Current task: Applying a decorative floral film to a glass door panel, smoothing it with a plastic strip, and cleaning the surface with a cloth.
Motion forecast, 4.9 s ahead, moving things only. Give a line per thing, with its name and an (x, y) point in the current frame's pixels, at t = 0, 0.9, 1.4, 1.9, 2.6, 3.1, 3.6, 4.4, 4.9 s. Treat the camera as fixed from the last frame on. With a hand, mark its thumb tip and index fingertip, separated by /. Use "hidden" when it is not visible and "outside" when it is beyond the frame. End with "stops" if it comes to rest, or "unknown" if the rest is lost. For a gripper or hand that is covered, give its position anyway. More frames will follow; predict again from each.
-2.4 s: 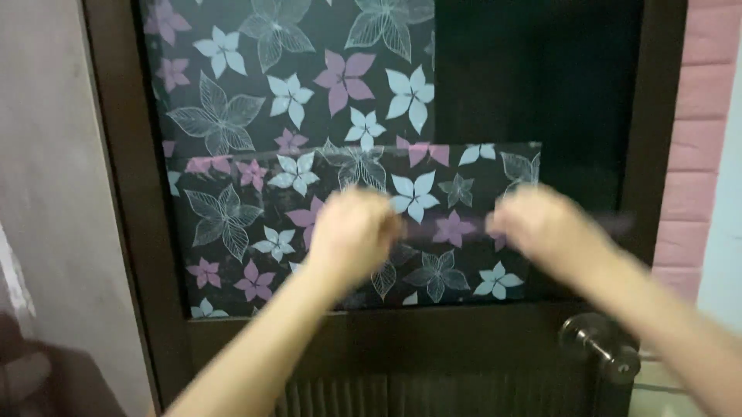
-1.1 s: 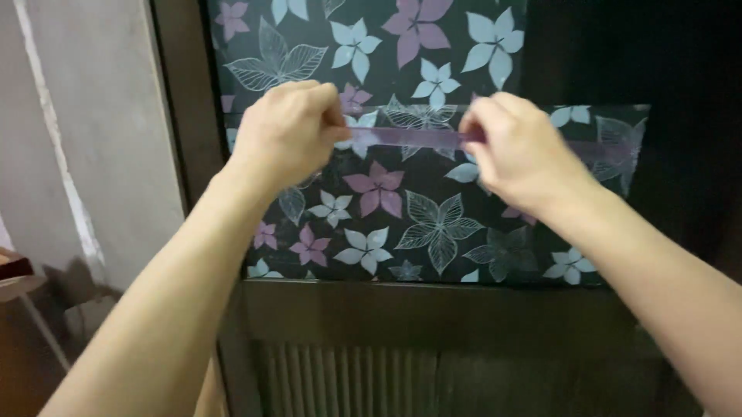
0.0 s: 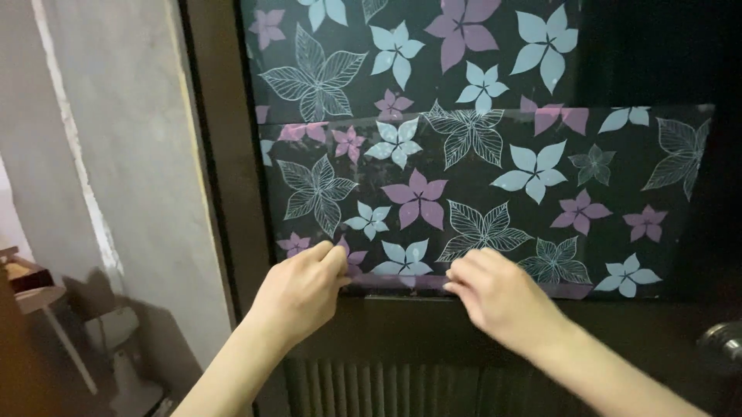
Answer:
translucent purple plastic ruler: (438, 283) (517, 269) (513, 266) (487, 201) (466, 207) (451, 290) (485, 211) (478, 131) (501, 163)
left hand: (341, 272)/(334, 272) (418, 255)/(406, 254) (413, 253)/(400, 252) (375, 196)/(370, 201) (368, 199)/(351, 194) (359, 282)/(349, 279) (365, 214)/(370, 237) (359, 139)/(366, 151) (394, 174)/(416, 158)
right hand: (453, 285)/(459, 286) (530, 272)/(540, 269) (521, 270)/(537, 266) (493, 207)/(508, 208) (475, 210)/(494, 217) (464, 292)/(479, 290) (519, 206)/(505, 209) (503, 139)/(489, 125) (539, 172)/(515, 163)

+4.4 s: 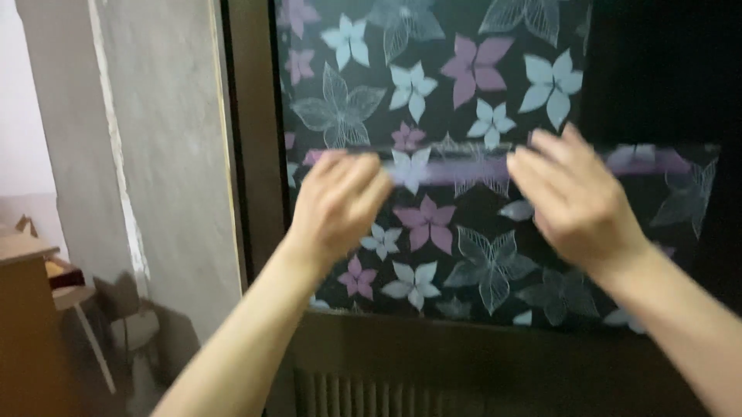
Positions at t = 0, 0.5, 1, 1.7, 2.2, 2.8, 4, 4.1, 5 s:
translucent purple plastic ruler: (493, 169) (516, 200) (514, 168) (446, 159) (438, 186) (417, 195) (390, 231) (394, 263) (408, 226)
left hand: (374, 171)/(381, 183) (408, 205)/(430, 192) (402, 187)/(425, 172) (313, 168)/(346, 160) (322, 191)/(343, 182) (305, 205)/(327, 195) (289, 238)/(304, 229) (290, 263)/(302, 255) (285, 228)/(309, 223)
right hand: (518, 177)/(505, 163) (556, 211)/(531, 201) (553, 181)/(526, 169) (468, 173)/(442, 157) (456, 198)/(436, 184) (433, 205)/(417, 191) (410, 251)/(391, 236) (417, 278)/(391, 262) (417, 235)/(408, 228)

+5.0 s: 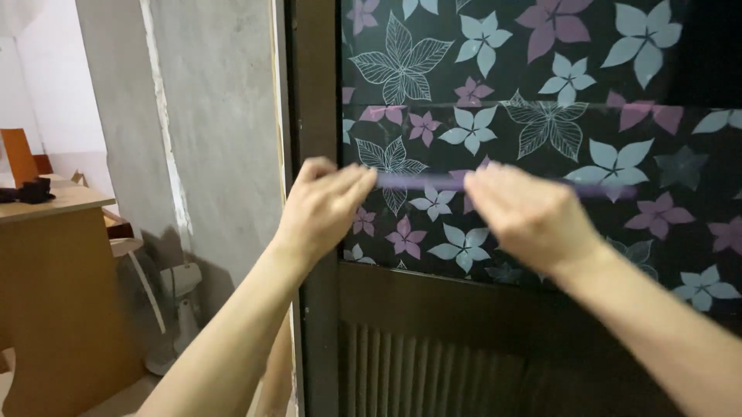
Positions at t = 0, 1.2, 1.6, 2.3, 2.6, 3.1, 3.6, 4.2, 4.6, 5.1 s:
translucent purple plastic ruler: (470, 183) (499, 201) (496, 276) (512, 271) (528, 225) (528, 281) (653, 198) (700, 234) outside (698, 311)
left hand: (349, 181)/(372, 177) (385, 188)/(388, 191) (383, 254)/(383, 264) (390, 245)/(401, 248) (399, 204)/(411, 206) (410, 252)/(419, 257) (505, 181)/(515, 176) (538, 210)/(548, 197) (571, 161)/(576, 151) (542, 280)/(561, 283)
right hand: (477, 193)/(468, 185) (535, 201)/(504, 191) (525, 281)/(506, 276) (537, 270)/(537, 273) (555, 238)/(551, 237) (556, 281)/(560, 285) (683, 198)/(689, 201) outside/(730, 234) outside (722, 317)/(739, 324)

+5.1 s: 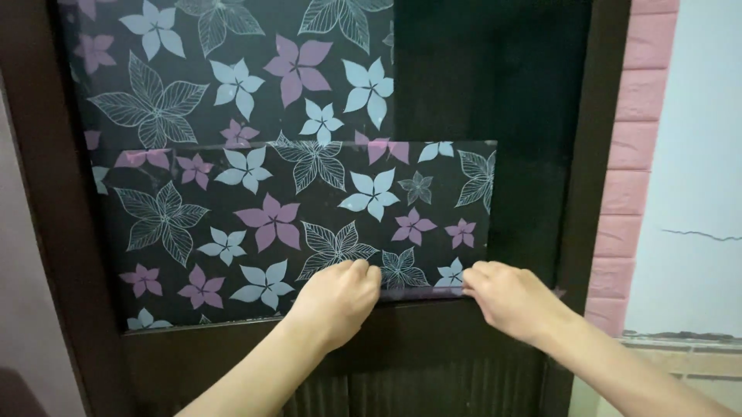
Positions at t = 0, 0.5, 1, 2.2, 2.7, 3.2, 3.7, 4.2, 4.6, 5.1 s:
translucent purple plastic ruler: (452, 292) (440, 220) (439, 163) (440, 155) (443, 236) (444, 259) (470, 135) (504, 103) (489, 257) hidden
left hand: (348, 294)/(362, 293) (348, 247)/(359, 239) (344, 177)/(357, 168) (350, 170)/(364, 159) (358, 234)/(369, 232) (366, 268)/(378, 264) (386, 128)/(386, 147) (308, 97)/(313, 119) unknown
right hand: (470, 291)/(479, 294) (458, 234)/(449, 226) (459, 176)/(446, 169) (459, 162)/(451, 160) (469, 235)/(459, 236) (467, 255)/(466, 258) (494, 144)/(515, 148) (584, 131)/(593, 138) (619, 227)/(619, 217) unknown

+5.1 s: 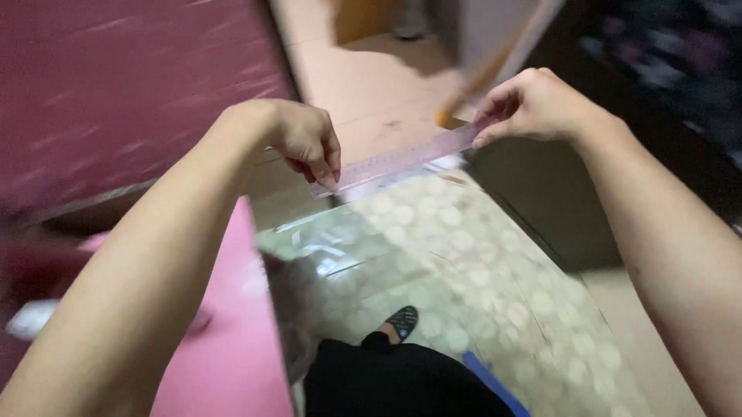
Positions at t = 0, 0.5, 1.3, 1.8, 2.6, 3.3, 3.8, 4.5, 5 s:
translucent purple plastic ruler: (423, 153) (191, 263) (201, 305) (245, 263) outside outside outside hidden hidden
clear spray bottle with white nozzle: hidden (123, 406) (191, 375) (151, 347) (125, 300) stops
left hand: (329, 188)/(336, 184) (102, 379)/(113, 370) outside (94, 374)/(100, 360) (183, 406)/(181, 398) outside outside outside outside
right hand: (476, 146)/(477, 129) (228, 207)/(224, 200) (169, 267)/(166, 265) (211, 229)/(207, 232) (223, 341)/(216, 356) outside outside outside outside

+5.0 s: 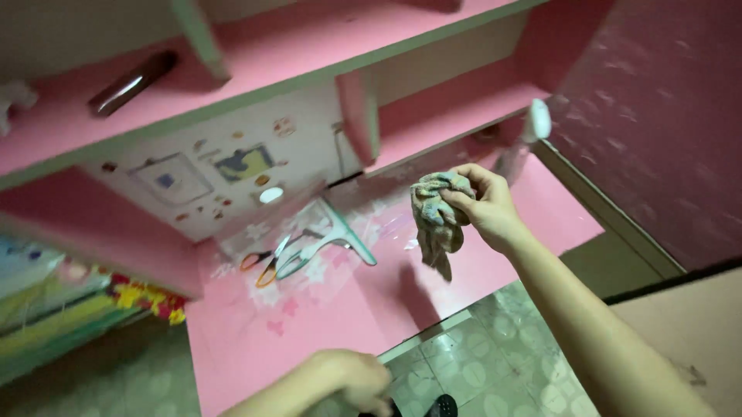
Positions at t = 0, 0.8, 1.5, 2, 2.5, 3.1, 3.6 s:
patterned cleaning cloth: (439, 218) (603, 332) (735, 395) outside outside outside outside
left hand: (378, 407)/(365, 403) (626, 336)/(635, 330) (722, 400)/(722, 397) outside outside outside outside
right hand: (439, 197)/(444, 184) (686, 292)/(671, 305) outside outside outside outside outside

